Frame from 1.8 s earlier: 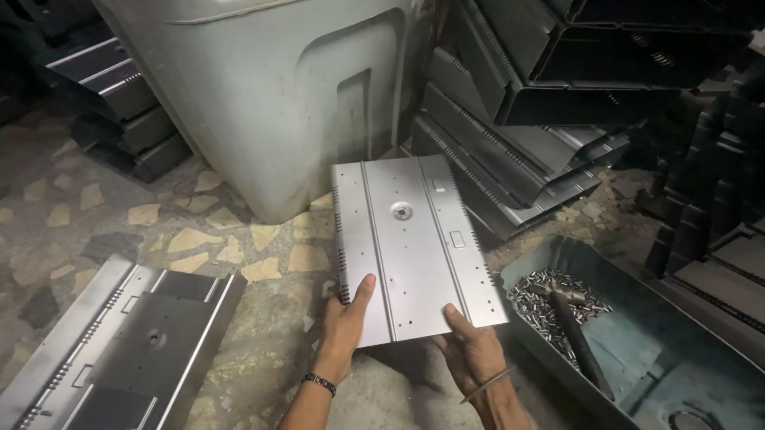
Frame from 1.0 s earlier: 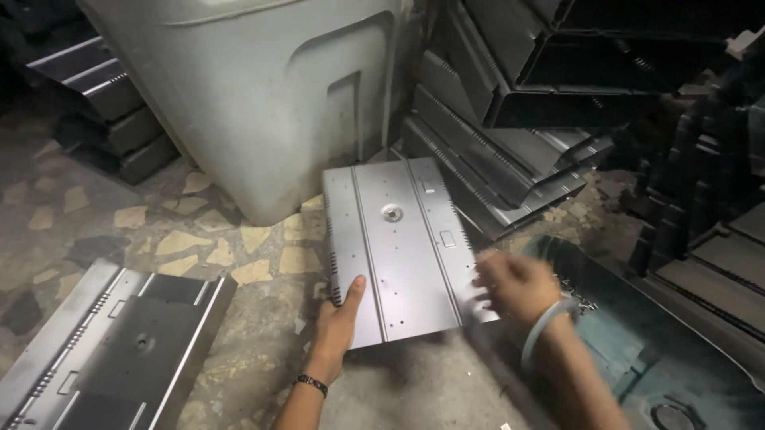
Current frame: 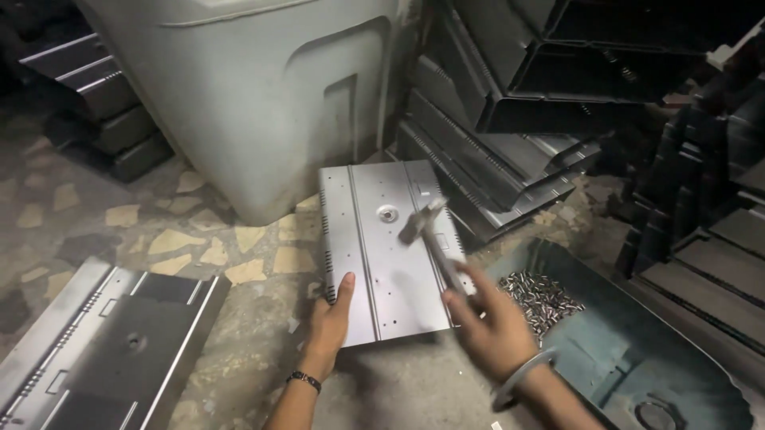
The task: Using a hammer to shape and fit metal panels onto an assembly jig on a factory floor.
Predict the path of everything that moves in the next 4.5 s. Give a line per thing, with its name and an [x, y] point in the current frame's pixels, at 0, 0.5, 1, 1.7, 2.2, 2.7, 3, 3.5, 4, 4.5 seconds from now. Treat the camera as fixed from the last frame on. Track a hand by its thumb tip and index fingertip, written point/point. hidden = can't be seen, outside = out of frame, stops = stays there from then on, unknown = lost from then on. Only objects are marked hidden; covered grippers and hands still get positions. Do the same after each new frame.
hammer with dark handle: [442, 260] [402, 302] [400, 299] [419, 248] [410, 250] [402, 268] [468, 238] [502, 199] [520, 172] [460, 216]
left hand: [351, 276]/[349, 285] [352, 274]/[346, 288] [352, 278]/[351, 290] [352, 276]/[347, 279] [350, 277]/[345, 283] [350, 273]/[339, 285] [352, 273]/[360, 274] [356, 272]/[357, 281] [357, 275]/[359, 291] [352, 273]/[365, 283]
right hand: [449, 289]/[454, 269] [412, 335]/[407, 285] [412, 340]/[408, 287] [416, 304]/[418, 246] [412, 304]/[418, 242] [413, 318]/[411, 266] [443, 306]/[470, 254] [467, 278]/[507, 215] [471, 267]/[516, 200] [441, 287]/[461, 217]

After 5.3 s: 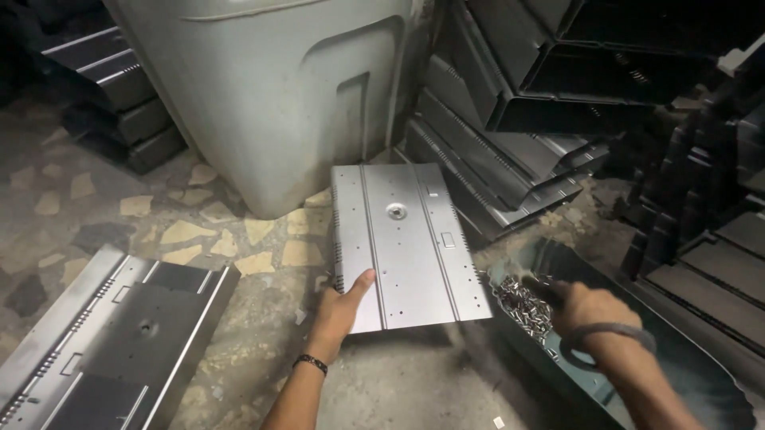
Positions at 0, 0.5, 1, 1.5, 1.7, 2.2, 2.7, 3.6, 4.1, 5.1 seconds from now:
silver sheet-metal panel: [405, 244] [405, 247] [401, 246] [404, 245] [405, 245] [404, 245] [418, 219] [419, 214] [420, 213] [385, 224]
hammer with dark handle: [557, 296] [556, 323] stops
left hand: [373, 273]/[365, 279] [368, 271]/[355, 292] [364, 270]/[333, 264] [392, 287]/[383, 276] [392, 291]/[385, 284] [359, 264]/[359, 274] [326, 229]/[336, 233] [321, 228]/[333, 226] [323, 227]/[331, 228] [340, 256]/[338, 266]
right hand: [564, 312]/[560, 296] [501, 301]/[506, 310] [513, 319]/[512, 313] [514, 316]/[511, 307] [514, 313]/[513, 306] [504, 310]/[510, 312] [530, 304]/[533, 302] [429, 260]/[427, 257] [439, 277]/[443, 263] [468, 252]/[460, 262]

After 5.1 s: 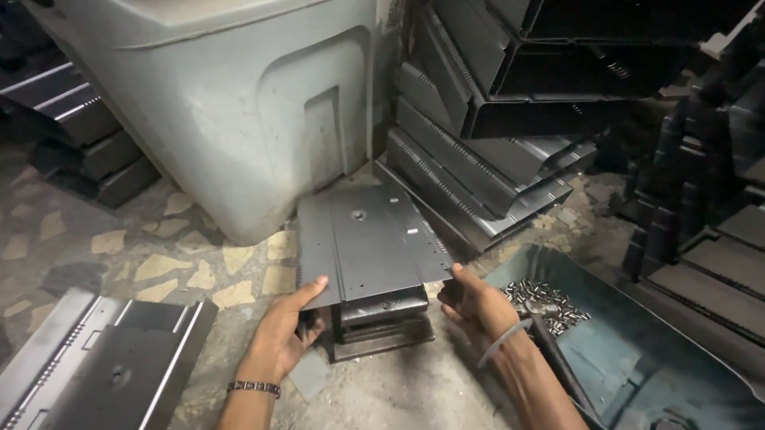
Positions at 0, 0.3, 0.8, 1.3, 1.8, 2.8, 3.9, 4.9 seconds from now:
silver sheet-metal panel: [368, 242] [366, 215] [356, 206] [355, 253] [355, 252] [354, 253] [358, 255] [361, 255]
hammer with dark handle: [550, 349] [550, 349] [550, 349] [550, 349] [550, 349] [550, 349] [555, 332] [647, 198]
left hand: [322, 281]/[321, 291] [319, 285]/[314, 269] [308, 266]/[306, 256] [318, 283]/[312, 291] [319, 284]/[311, 292] [319, 281]/[306, 292] [324, 285]/[316, 294] [325, 286]/[326, 290]
right hand: [458, 267]/[451, 276] [466, 255]/[450, 259] [462, 259]/[439, 259] [437, 287]/[428, 289] [435, 287]/[432, 289] [434, 284]/[427, 288] [536, 330]/[558, 325] [526, 223]/[536, 187]

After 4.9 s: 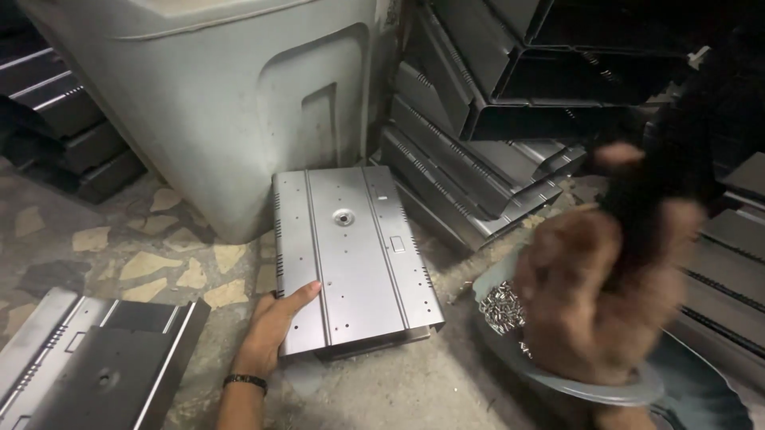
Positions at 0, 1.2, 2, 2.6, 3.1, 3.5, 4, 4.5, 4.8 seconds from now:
silver sheet-metal panel: [353, 253] [354, 254] [365, 237] [358, 260] [351, 286] [348, 288] [354, 270] [353, 258] [353, 259]
hammer with dark handle: [651, 191] [551, 292] [573, 367] stops
steel block assembly jig: [377, 344] [377, 344] [365, 316] [386, 395] outside stops
left hand: [317, 284]/[317, 288] [293, 268]/[294, 278] [281, 272]/[290, 267] [294, 291]/[298, 287] [282, 330]/[284, 332] [291, 322]/[290, 334] [266, 301]/[277, 302] [247, 297]/[253, 285] [248, 303]/[249, 293]
right hand: [529, 218]/[536, 183] [551, 305]/[563, 292] [381, 286]/[374, 291] [398, 354]/[391, 357] [499, 289]/[502, 291] [483, 309]/[493, 316] [522, 319]/[524, 310] [436, 332]/[430, 326] [430, 336]/[437, 334]

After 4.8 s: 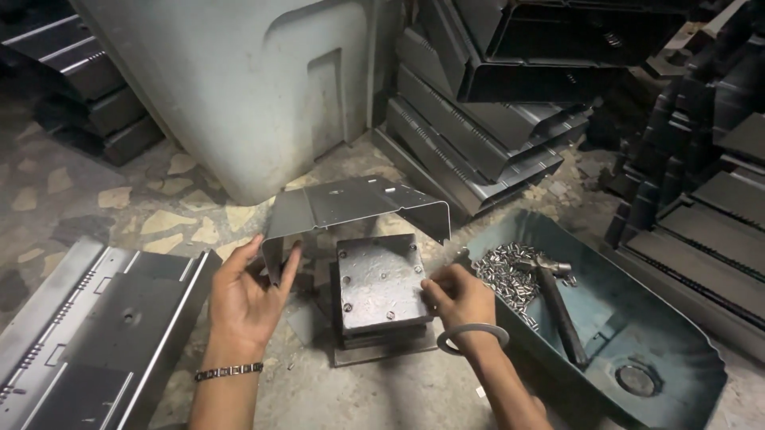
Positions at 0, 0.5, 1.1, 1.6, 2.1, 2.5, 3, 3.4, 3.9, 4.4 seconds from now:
silver sheet-metal panel: [354, 205] [354, 212] [350, 241] [353, 212] [349, 209] [351, 209] [354, 208] [353, 213] stops
hammer with dark handle: [558, 306] [558, 306] [558, 306] [558, 306] [558, 306] [558, 306] [558, 306] [557, 291] [526, 212] [479, 286]
left hand: [256, 241]/[257, 233] [262, 241]/[263, 237] [300, 260]/[303, 279] [323, 266]/[304, 254] [318, 261]/[301, 245] [319, 261]/[307, 250] [322, 261]/[309, 251] [325, 264]/[308, 248] stops
right hand: [428, 284]/[435, 283] [419, 283]/[422, 277] [434, 254]/[418, 268] [433, 265]/[425, 250] [429, 264]/[424, 250] [428, 264]/[424, 248] [431, 264]/[423, 249] [513, 270]/[535, 250] [514, 229]/[523, 237] [477, 301]/[478, 279]

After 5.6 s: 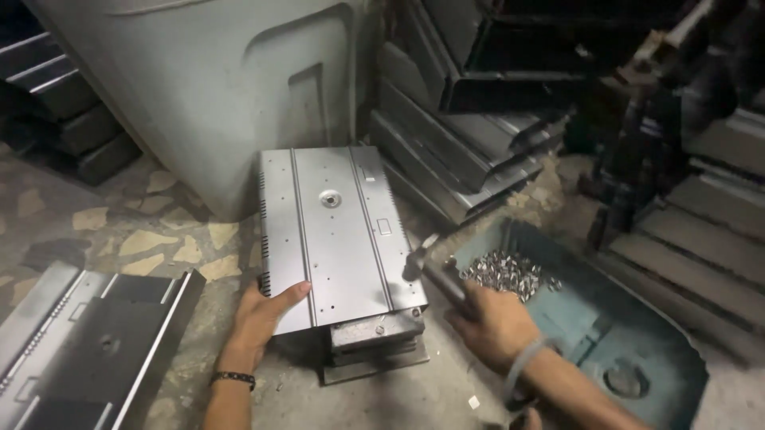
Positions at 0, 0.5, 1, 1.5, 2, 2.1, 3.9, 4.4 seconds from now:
silver sheet-metal panel: [337, 233] [332, 233] [335, 235] [335, 242] [337, 250] [337, 252] hidden [34, 374]
hammer with dark handle: [448, 290] [444, 307] [454, 306] [525, 276] [531, 319] [531, 319] hidden hidden
left hand: [309, 284]/[293, 271] [304, 284]/[297, 271] [306, 285]/[297, 275] [305, 290]/[298, 281] [281, 273]/[288, 290] [247, 281]/[227, 302] unknown
right hand: [448, 315]/[459, 297] [453, 331]/[469, 316] [455, 323]/[465, 315] [533, 287]/[544, 282] [417, 275]/[421, 271] [422, 274]/[418, 290] [467, 236]/[451, 243] [472, 243]/[460, 253]

